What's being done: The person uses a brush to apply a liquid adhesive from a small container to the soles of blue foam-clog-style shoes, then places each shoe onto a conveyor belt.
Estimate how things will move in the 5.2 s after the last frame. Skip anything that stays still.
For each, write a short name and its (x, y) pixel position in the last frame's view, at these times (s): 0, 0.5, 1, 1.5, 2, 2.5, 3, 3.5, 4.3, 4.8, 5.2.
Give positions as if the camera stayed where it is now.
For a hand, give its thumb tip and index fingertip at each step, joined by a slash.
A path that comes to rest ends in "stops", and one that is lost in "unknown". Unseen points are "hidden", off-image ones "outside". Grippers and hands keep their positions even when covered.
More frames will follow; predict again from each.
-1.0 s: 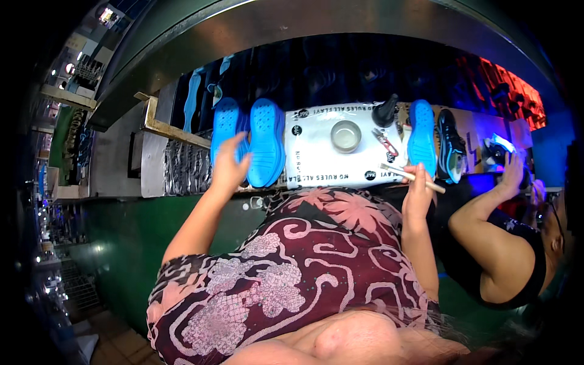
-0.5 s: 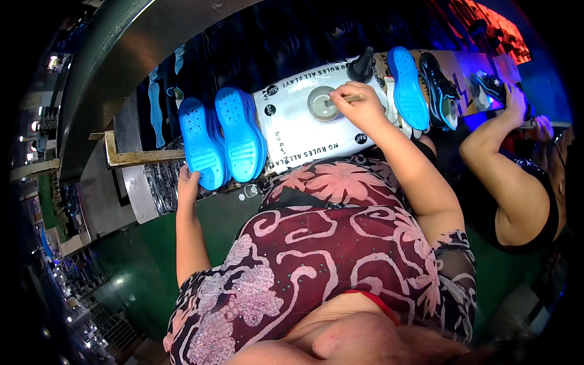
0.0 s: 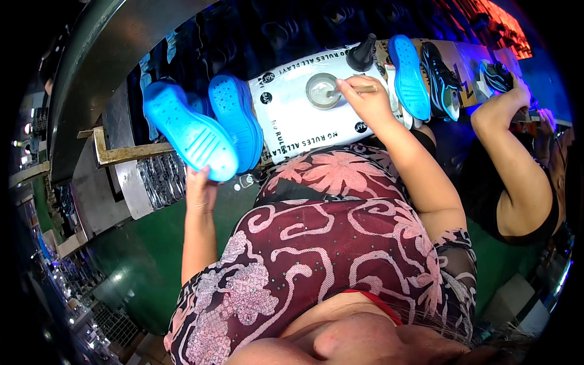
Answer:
wooden-handled glue brush: (354, 90) (383, 105) (362, 130) (369, 129) (361, 133) (363, 134) (422, 108) (418, 130) (411, 132) (385, 121) (412, 124)
blue foam shoe sole: (190, 132) (228, 66) (252, 64) (252, 70) (248, 71) (255, 79) (208, 28) hidden hidden hidden hidden
left hand: (206, 164)/(204, 146) (272, 118)/(251, 99) (288, 124)/(265, 98) (287, 128)/(267, 103) (290, 128)/(275, 109) (293, 127)/(286, 106) (251, 110)/(219, 57) unknown
right hand: (340, 83)/(342, 88) (387, 89)/(368, 99) (354, 120)/(351, 125) (351, 120)/(354, 124) (346, 123)/(349, 130) (353, 121)/(350, 129) (426, 88)/(405, 94) (425, 117)/(411, 120) (421, 119)/(405, 124) (387, 106)/(371, 116) (408, 110)/(395, 105)

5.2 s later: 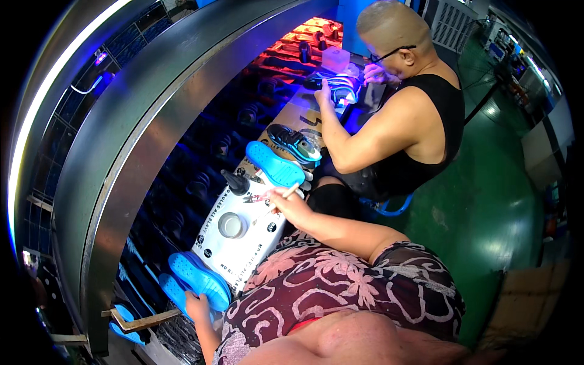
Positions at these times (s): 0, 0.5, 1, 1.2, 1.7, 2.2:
wooden-handled glue brush: (281, 197) (294, 174) (277, 201) (282, 193) (260, 222) (257, 227)
blue foam shoe sole: (200, 280) (201, 282) (190, 287) (175, 272) (164, 240) (169, 245)
left hand: (200, 296)/(195, 296) (202, 303)/(198, 304) (199, 300)/(201, 292) (214, 285)/(201, 275) (215, 250)/(199, 241) (224, 257)/(205, 246)
right hand: (269, 193)/(262, 197) (283, 166)/(276, 174) (270, 189)/(265, 200) (272, 187)/(268, 198) (249, 215)/(254, 224) (244, 223)/(250, 229)

